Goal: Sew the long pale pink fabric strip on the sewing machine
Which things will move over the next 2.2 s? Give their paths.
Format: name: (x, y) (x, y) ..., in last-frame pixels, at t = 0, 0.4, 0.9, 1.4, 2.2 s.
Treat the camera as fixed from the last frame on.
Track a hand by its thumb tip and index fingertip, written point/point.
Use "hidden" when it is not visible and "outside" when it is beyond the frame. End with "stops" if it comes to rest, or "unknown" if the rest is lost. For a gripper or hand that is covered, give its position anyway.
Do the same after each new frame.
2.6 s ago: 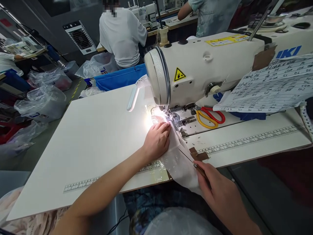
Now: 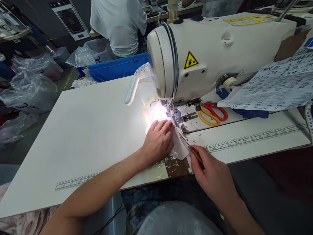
long pale pink fabric strip: (176, 142) (158, 115) (156, 113) (156, 113) (153, 111)
wooden-handled awl: (194, 152) (204, 153) (204, 153) (204, 152) (177, 146)
left hand: (173, 136)/(174, 127) (173, 138)/(175, 128) (174, 139)/(175, 129) (174, 139)/(174, 132) (168, 132)/(168, 131)
right hand: (194, 153)/(189, 149) (201, 152)/(196, 150) (201, 152)/(196, 149) (200, 154)/(197, 145) (173, 142)/(169, 138)

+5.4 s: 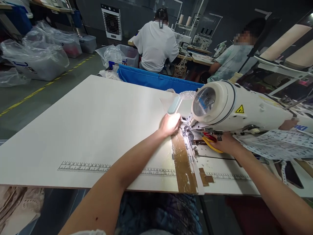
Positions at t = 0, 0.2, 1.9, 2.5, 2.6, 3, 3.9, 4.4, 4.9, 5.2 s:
long pale pink fabric strip: (169, 108) (174, 105) outside (160, 223) (166, 214) (164, 193) (163, 180) (164, 181) (163, 181) (169, 199)
scissors with red and yellow handles: hidden (225, 165) outside outside outside outside outside outside outside outside
left hand: (178, 120)/(179, 122) (176, 118)/(177, 120) outside outside outside outside outside outside outside (172, 179)/(173, 171)

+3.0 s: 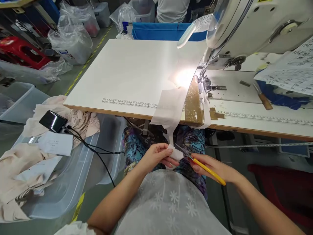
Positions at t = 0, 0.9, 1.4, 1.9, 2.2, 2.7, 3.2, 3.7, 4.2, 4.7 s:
long pale pink fabric strip: (170, 111) (171, 108) (171, 108) (171, 108) (174, 117) (163, 119) (148, 107) stops
scissors with red and yellow handles: (197, 161) (193, 160) (190, 161) (188, 154) (197, 159) (300, 191) (192, 166) (174, 153) (170, 152) (170, 152)
left hand: (177, 149)/(172, 154) (176, 144)/(173, 151) (177, 147)/(171, 154) (181, 146)/(177, 150) (179, 106)/(181, 102) (157, 82)/(156, 88) (158, 143)/(158, 147) (152, 146)/(154, 152) (151, 145)/(153, 152) (152, 145)/(153, 149)
right hand: (189, 167)/(199, 168) (183, 160)/(199, 164) (180, 159)/(196, 162) (179, 153)/(188, 156) (188, 153)/(192, 159) (266, 179)/(268, 191) (183, 167)/(191, 172) (165, 159)/(177, 156) (162, 155)/(176, 152) (164, 154)/(176, 153)

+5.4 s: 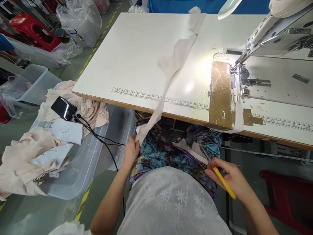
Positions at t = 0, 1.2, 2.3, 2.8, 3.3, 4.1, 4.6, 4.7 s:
long pale pink fabric strip: (169, 82) (158, 91) (156, 86) (159, 90) (161, 95) (164, 94) stops
scissors with red and yellow handles: (216, 171) (195, 157) (204, 159) hidden hidden (183, 155) (182, 153) (181, 153)
left hand: (145, 138)/(144, 138) (176, 146)/(172, 153) (182, 118)/(178, 118) unknown
right hand: (201, 167)/(215, 174) (184, 161)/(200, 160) (190, 152)/(197, 158) unknown

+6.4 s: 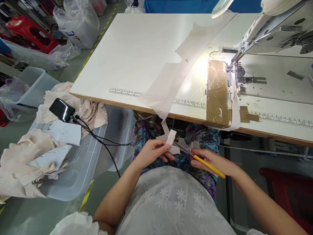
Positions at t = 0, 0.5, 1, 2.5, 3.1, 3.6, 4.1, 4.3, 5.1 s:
long pale pink fabric strip: (169, 85) (168, 83) (168, 82) (166, 95) (165, 97) (166, 96) (167, 96) (169, 94) (163, 78)
scissors with red and yellow handles: (198, 159) (191, 156) (189, 155) (245, 183) (187, 156) (185, 154) (183, 153) (189, 160) (207, 167)
left hand: (175, 145)/(172, 152) (173, 143)/(170, 151) (175, 145)/(171, 152) (164, 140)/(160, 144) (164, 146)/(164, 152) (165, 146)/(164, 151) (165, 145)/(165, 150) (159, 131)/(157, 123) (135, 142)/(132, 140)
right hand: (187, 163)/(199, 163) (180, 158)/(195, 158) (179, 157)/(195, 156) (233, 184)/(236, 187) (176, 161)/(191, 158) (175, 156)/(191, 157) (174, 154)/(189, 155) (177, 160)/(194, 162) (194, 165)/(209, 170)

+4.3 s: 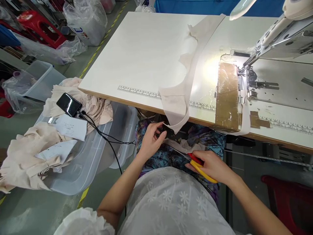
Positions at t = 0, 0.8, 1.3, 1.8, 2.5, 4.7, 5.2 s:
long pale pink fabric strip: (179, 95) (172, 78) (158, 76) (159, 77) (158, 79) hidden (194, 96)
scissors with red and yellow handles: (195, 162) (213, 171) (209, 167) (202, 160) (197, 158) hidden outside
left hand: (166, 131)/(164, 123) (139, 140)/(136, 138) (173, 147)/(172, 150) (182, 146)/(177, 153) (178, 144)/(175, 150) unknown
right hand: (183, 162)/(200, 165) (200, 168)/(216, 174) (195, 166)/(210, 170) (191, 166)/(202, 164) (186, 160)/(201, 162) unknown

